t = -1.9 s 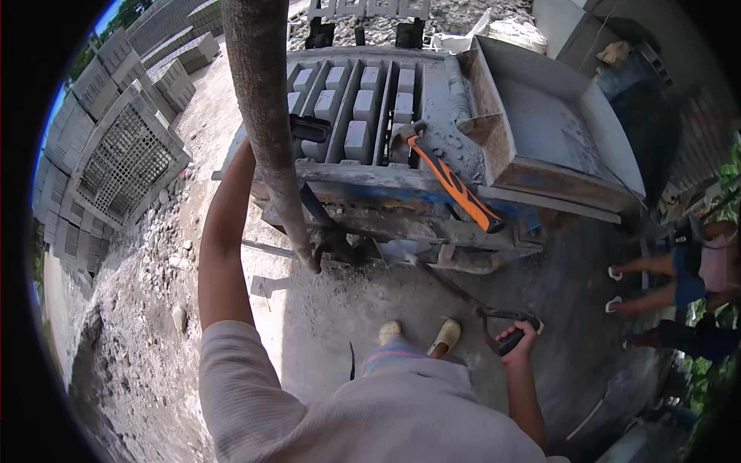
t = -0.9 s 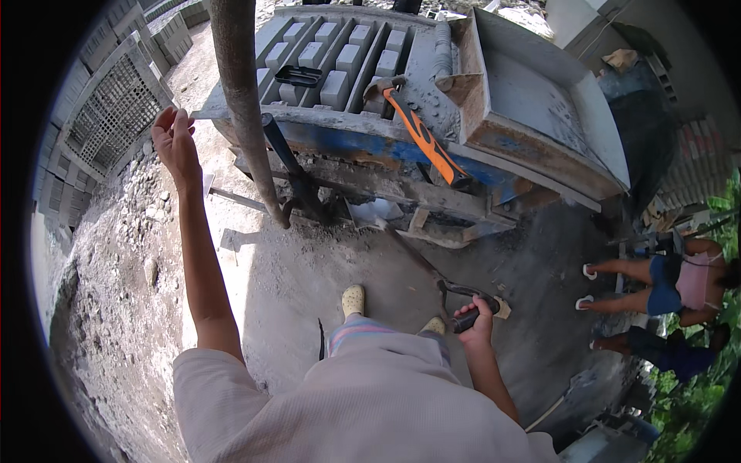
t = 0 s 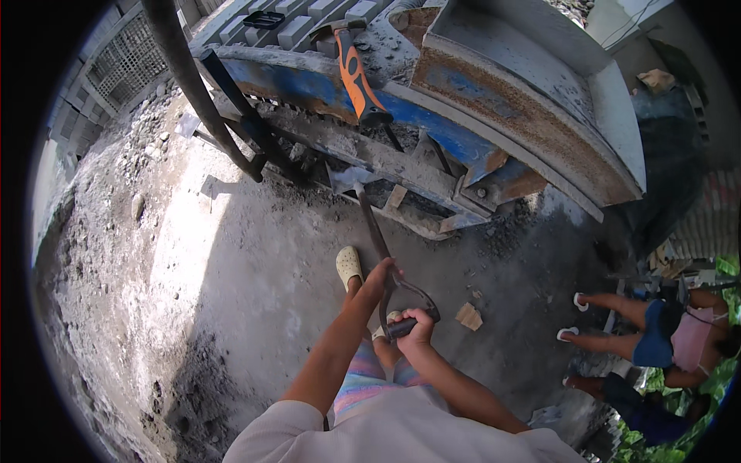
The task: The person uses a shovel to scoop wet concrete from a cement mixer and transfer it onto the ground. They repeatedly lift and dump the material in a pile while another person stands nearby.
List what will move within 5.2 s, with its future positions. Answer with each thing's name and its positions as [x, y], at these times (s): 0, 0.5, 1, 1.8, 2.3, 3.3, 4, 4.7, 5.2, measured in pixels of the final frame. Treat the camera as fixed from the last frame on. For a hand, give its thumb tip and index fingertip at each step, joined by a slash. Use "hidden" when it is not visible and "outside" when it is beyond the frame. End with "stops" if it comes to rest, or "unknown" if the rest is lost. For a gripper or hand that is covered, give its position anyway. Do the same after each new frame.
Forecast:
metal shovel with dark D-handle: [376, 234] [377, 243] [374, 223] [368, 245] [363, 227] [360, 217] [368, 235] [405, 345] [441, 386]
left hand: [394, 265]/[395, 272] [401, 282]/[400, 285] [391, 255]/[393, 259] [372, 248]/[370, 253] [375, 266]/[376, 275] [389, 247]/[389, 251] [382, 245]/[380, 247] [417, 352]/[414, 354] [440, 400]/[436, 398]
right hand: [410, 313]/[412, 316] [419, 325]/[419, 328] [402, 285]/[398, 291] unknown

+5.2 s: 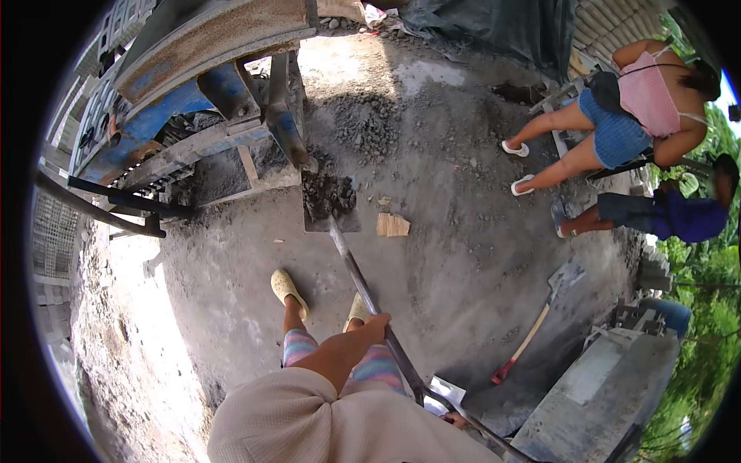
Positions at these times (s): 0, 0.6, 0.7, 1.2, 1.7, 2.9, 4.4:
metal shovel with dark D-handle: [368, 301] [377, 263] [369, 285] [296, 299] [206, 234] [202, 202] [217, 245]
left hand: [387, 317]/[382, 318] [394, 281]/[379, 279] [397, 305]/[386, 305] [327, 303]/[327, 307] [233, 244]/[235, 249] [218, 226]/[225, 238] [236, 245]/[240, 251]
right hand: [450, 411]/[446, 414] [452, 394]/[451, 400] [457, 396]/[456, 402] [412, 367]/[415, 365] [219, 276]/[221, 279] [224, 230]/[223, 239] [275, 323]/[272, 325]

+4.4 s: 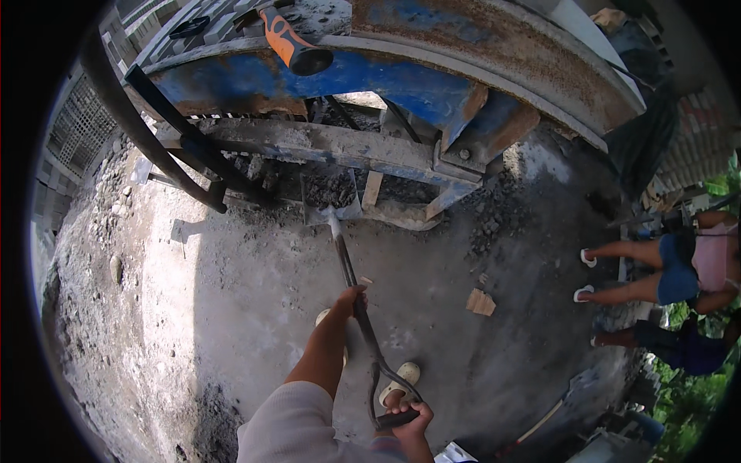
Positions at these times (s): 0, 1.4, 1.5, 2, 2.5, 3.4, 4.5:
metal shovel with dark D-handle: [351, 281] [496, 381] [479, 399] [384, 338] [347, 256] [372, 218] [389, 221]
left hand: [365, 285]/[365, 292] [501, 402]/[485, 394] [487, 418]/[478, 415] [398, 344]/[398, 346] [360, 233]/[364, 238] [377, 208]/[388, 205] [391, 214]/[404, 216]
right hand: [417, 404]/[411, 404] outside outside [481, 449]/[473, 451] [448, 298]/[437, 292] [513, 160]/[468, 178] [506, 245]/[494, 243]

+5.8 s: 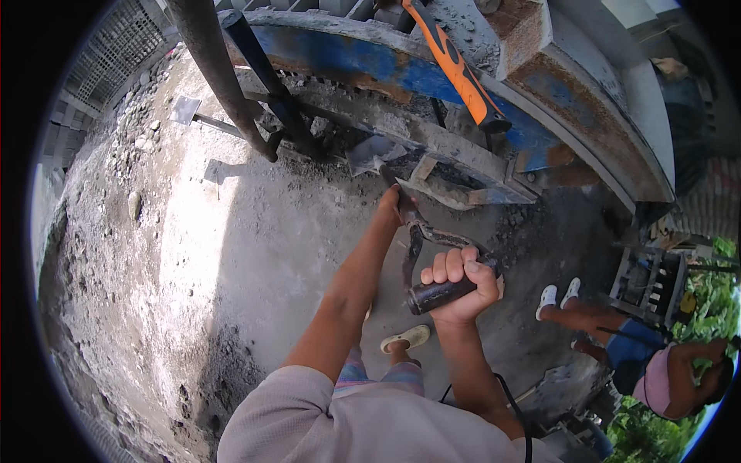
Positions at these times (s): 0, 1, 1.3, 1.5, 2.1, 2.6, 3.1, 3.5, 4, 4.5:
metal shovel with dark D-handle: [405, 206] [440, 228] [423, 210] [436, 224] [431, 225] [419, 219] [462, 222] [498, 222] [460, 208] [504, 219]
left hand: [397, 188]/[406, 195] [418, 198]/[430, 204] [407, 185]/[418, 191] [415, 194]/[426, 199] [411, 195]/[423, 202] [409, 194]/[419, 203] [444, 204]/[465, 211] [452, 198]/[471, 201] [425, 192]/[439, 196] [463, 198]/[481, 207]
right hand: [481, 278]/[478, 275] [536, 310]/[533, 299] [504, 287]/[500, 275] [545, 324]/[540, 308] [525, 327]/[523, 309] [512, 293]/[507, 286] [576, 285]/[567, 280] [592, 258]/[588, 258] [532, 266]/[527, 258] [601, 278]/[598, 267]

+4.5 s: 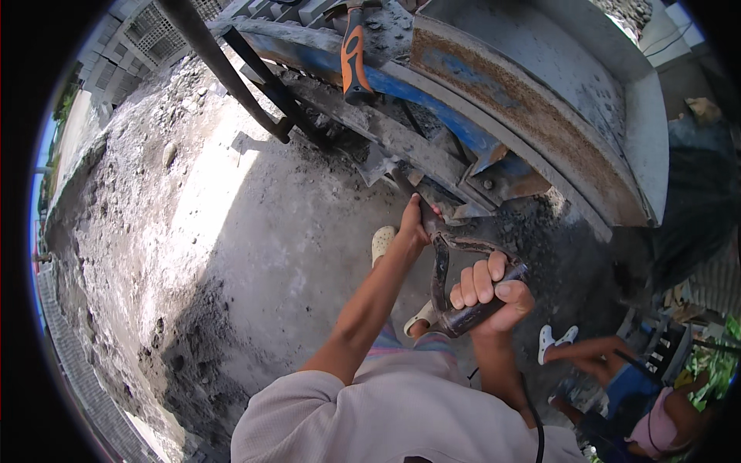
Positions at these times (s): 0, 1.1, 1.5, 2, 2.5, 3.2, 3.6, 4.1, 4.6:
metal shovel with dark D-handle: [423, 208] [419, 205] [420, 214] [426, 199] [399, 194] [403, 226] [401, 218] [399, 261] [444, 359]
left hand: [414, 193]/[430, 205] [415, 195]/[425, 204] [430, 222]/[443, 234] [441, 209]/[446, 221] [414, 231]/[417, 245] [401, 244]/[405, 257] [416, 231]/[413, 235] [418, 286]/[416, 288] [455, 386]/[451, 386]
right hand: [504, 291]/[499, 274] [484, 269]/[479, 263] [483, 272]/[475, 279] [479, 233]/[475, 240] [442, 252]/[438, 258] [446, 291]/[445, 295] [438, 315]/[435, 320] [458, 381]/[462, 379] [467, 457]/[465, 457]

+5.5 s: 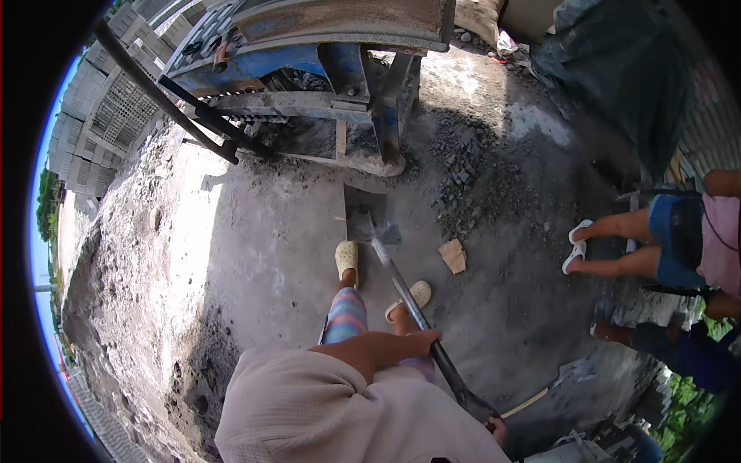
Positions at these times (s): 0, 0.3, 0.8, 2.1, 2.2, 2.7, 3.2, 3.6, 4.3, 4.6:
metal shovel with dark D-handle: [413, 310] [347, 248] [301, 159] [314, 161] [310, 158] [311, 154] [323, 187] [331, 223] [458, 286] [477, 244]
left hand: [442, 337]/[438, 339] [380, 269]/[378, 270] [331, 166]/[331, 168] [309, 282]/[307, 285] [309, 276]/[307, 279] [310, 249]/[307, 252] [341, 191]/[345, 197] [356, 237]/[354, 239] [460, 304]/[448, 300] [487, 263]/[481, 266]
right hand: [493, 420]/[491, 421] [445, 337]/[443, 339] [318, 157]/[319, 164] [358, 209]/[360, 213] [348, 203]/[350, 207] [344, 194]/[347, 195] [374, 254]/[375, 256] [407, 317]/[409, 316] [469, 401]/[466, 404] [504, 362]/[500, 365]

